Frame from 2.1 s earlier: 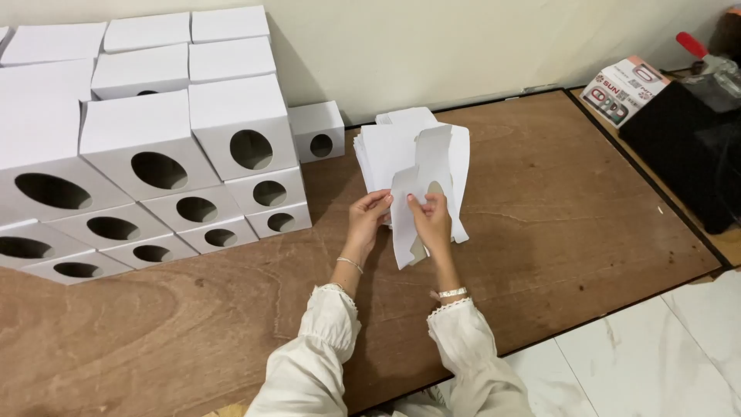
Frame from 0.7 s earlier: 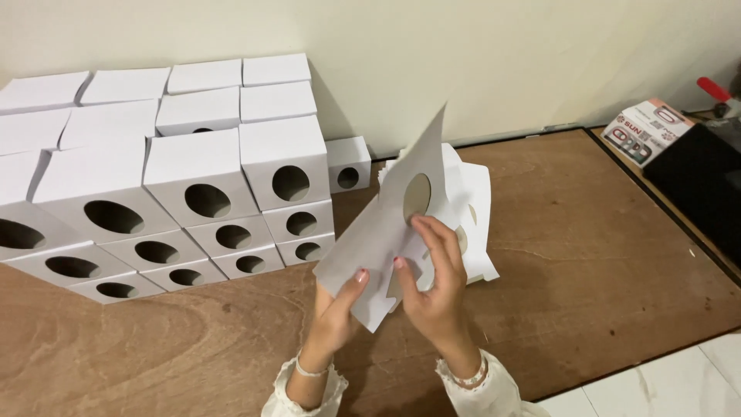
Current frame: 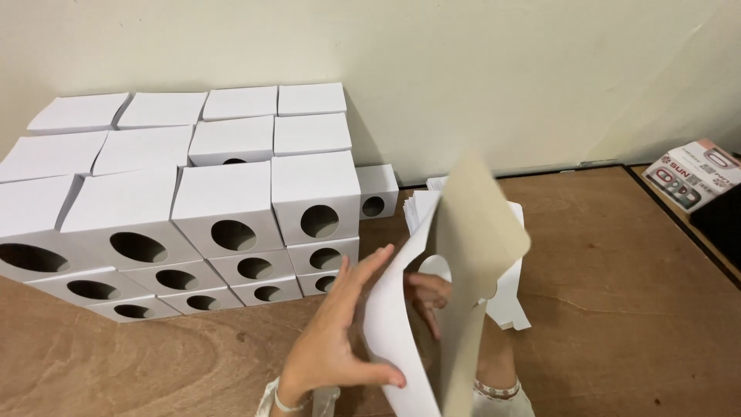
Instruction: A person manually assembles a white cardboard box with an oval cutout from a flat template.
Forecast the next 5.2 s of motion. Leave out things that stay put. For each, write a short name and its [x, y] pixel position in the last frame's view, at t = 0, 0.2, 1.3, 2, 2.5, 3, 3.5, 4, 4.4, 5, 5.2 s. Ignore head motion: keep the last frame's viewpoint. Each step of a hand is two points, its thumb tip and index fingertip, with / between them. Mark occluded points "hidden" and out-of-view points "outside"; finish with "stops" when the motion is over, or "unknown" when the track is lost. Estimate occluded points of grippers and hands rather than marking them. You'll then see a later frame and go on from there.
white cardboard box with oval cutout: [438, 301] [414, 302] [410, 294] [423, 340] [388, 312] [379, 309] [389, 317] [405, 318] [398, 323] [396, 351] [400, 331]
left hand: [406, 383]/[387, 249] [392, 390]/[383, 246] [318, 295]/[325, 319] outside/[366, 298] [390, 357]/[383, 312] [404, 350]/[362, 298] [395, 353]/[377, 300] [397, 357]/[412, 312] [405, 416]/[386, 327] outside/[330, 295] [391, 388]/[339, 291]
right hand: [433, 376]/[404, 280] [432, 412]/[387, 301] [489, 267]/[471, 286] [489, 299]/[498, 281] [431, 325]/[436, 307] [385, 359]/[383, 329] [392, 350]/[418, 377] [416, 338]/[425, 369] [421, 357]/[423, 370] [498, 354]/[462, 351] [506, 317]/[496, 286]

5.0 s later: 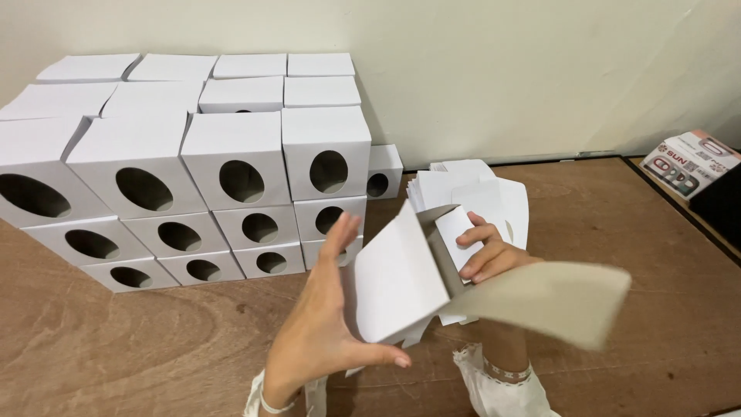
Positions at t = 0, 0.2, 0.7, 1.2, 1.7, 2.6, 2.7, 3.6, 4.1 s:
white cardboard box with oval cutout: [411, 276] [414, 262] [369, 256] [393, 258] [374, 256] [432, 301] [428, 338] [415, 328] [412, 326]
left hand: [411, 367]/[343, 215] [405, 321]/[351, 215] [353, 284]/[380, 228] [397, 277]/[416, 246] [353, 289]/[380, 234] [441, 324]/[416, 242] [438, 302]/[426, 288] [407, 286]/[414, 288] [430, 291]/[408, 269]
right hand: [519, 277]/[479, 283] [525, 243]/[513, 217] [425, 263]/[428, 234] [461, 252]/[467, 294] [427, 276]/[433, 286] [473, 260]/[474, 252] [455, 274]/[458, 261] [434, 285]/[454, 252] [443, 290]/[448, 286]

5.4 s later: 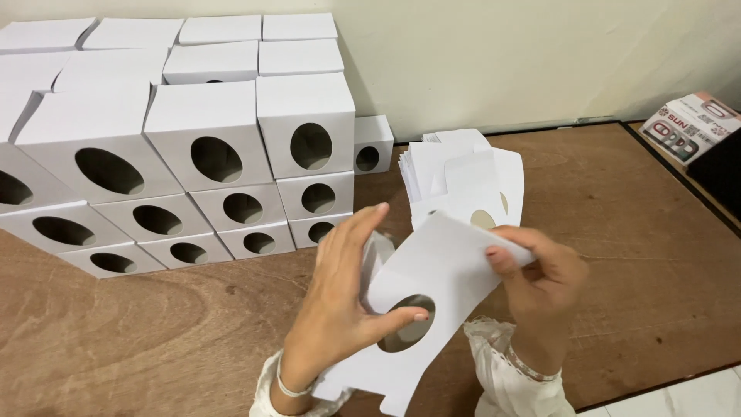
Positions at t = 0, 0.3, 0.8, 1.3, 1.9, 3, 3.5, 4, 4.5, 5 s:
white cardboard box with oval cutout: [415, 303] [440, 304] [413, 275] [412, 257] [408, 277] [402, 305] [413, 317] [428, 310] [431, 316] [438, 324]
left hand: [427, 315]/[383, 208] [427, 342]/[414, 221] [383, 290]/[363, 197] [406, 289]/[390, 293] [416, 301]/[405, 303] [388, 326]/[394, 321] [380, 325]/[375, 319] [395, 403]/[395, 246] [377, 373]/[382, 240] [396, 336]/[400, 248]
right hand: [492, 245]/[492, 239] [520, 255]/[523, 222] [437, 301]/[449, 277] [406, 286]/[410, 289] [424, 294]/[423, 302] [455, 298]/[449, 308] [471, 310]/[458, 312] [511, 268]/[485, 273] [495, 378]/[475, 286] outside/[468, 319]

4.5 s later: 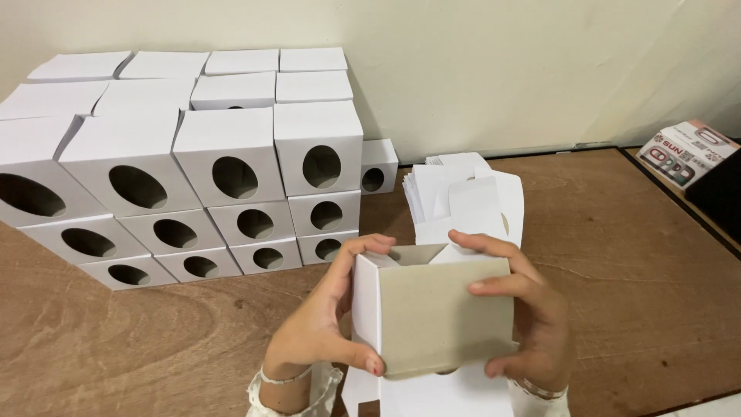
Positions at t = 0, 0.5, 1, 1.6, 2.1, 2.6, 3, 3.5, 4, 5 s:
white cardboard box with oval cutout: [431, 319] [438, 328] [451, 321] [416, 276] [424, 263] [428, 263] [424, 247] [421, 273] [418, 306] [420, 336]
left hand: [381, 370]/[387, 250] [399, 337]/[403, 257] [419, 343]/[403, 237] [388, 323]/[409, 263] [400, 303]/[431, 274] [416, 317]/[450, 306] [429, 311]/[435, 295] [423, 379]/[424, 368] [381, 339]/[365, 344] [363, 290]/[342, 331]
right hand: [490, 375]/[471, 291] outside/[465, 323] [547, 345]/[499, 297] [484, 279]/[467, 258] [466, 263]/[490, 225] [502, 246]/[501, 204] [509, 261]/[489, 223] [477, 260]/[458, 237] [479, 288]/[447, 217] [539, 327]/[496, 339]

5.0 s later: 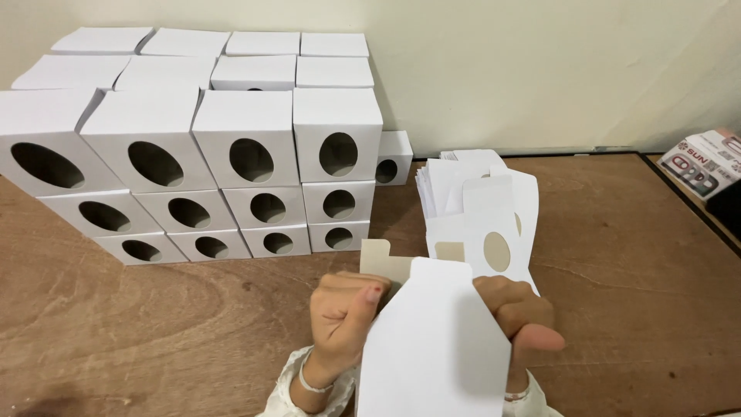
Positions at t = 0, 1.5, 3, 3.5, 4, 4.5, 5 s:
white cardboard box with oval cutout: [431, 336] [449, 270] [432, 275] [414, 276] [417, 267] [435, 237] [416, 306]
left hand: [375, 285]/[351, 325] [438, 329]/[382, 209] [435, 323]/[380, 209] [403, 316]/[338, 197] [408, 353]/[366, 213] [450, 300]/[443, 262] [404, 332]/[383, 222]
right hand: [557, 336]/[508, 344] [482, 310]/[487, 296] [449, 313]/[445, 317] [459, 318]/[468, 321] [475, 306]/[468, 289] [488, 262]/[497, 220] [464, 315]/[454, 286]

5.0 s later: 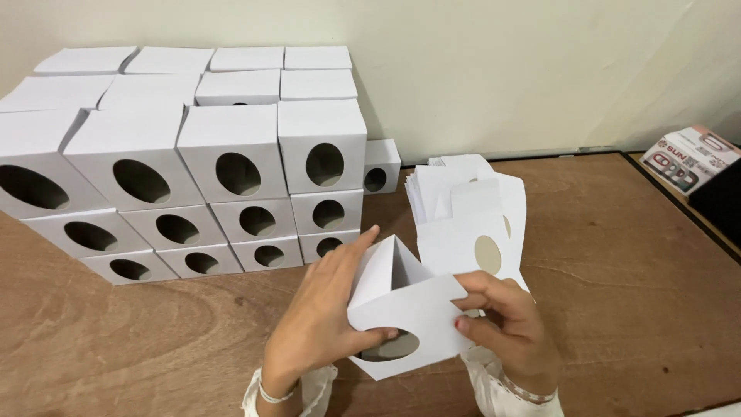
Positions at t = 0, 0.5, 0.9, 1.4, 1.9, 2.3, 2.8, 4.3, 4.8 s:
white cardboard box with oval cutout: [408, 310] [395, 268] [400, 263] [394, 263] [388, 263] [402, 261] [399, 254] [409, 301] [406, 307]
left hand: [397, 338]/[373, 228] [376, 298]/[360, 216] [392, 300]/[363, 216] [384, 289]/[355, 211] [377, 291]/[346, 207] [410, 287]/[357, 211] [409, 276]/[358, 213] [389, 289]/[379, 297] [402, 288]/[401, 297]
right hand: [456, 317]/[445, 289] [394, 301]/[424, 238] [448, 278]/[419, 235] [428, 269]/[397, 232] [399, 289]/[409, 238] [450, 272]/[432, 244] [443, 252]/[418, 232] [439, 282]/[436, 292] [410, 281]/[417, 295]

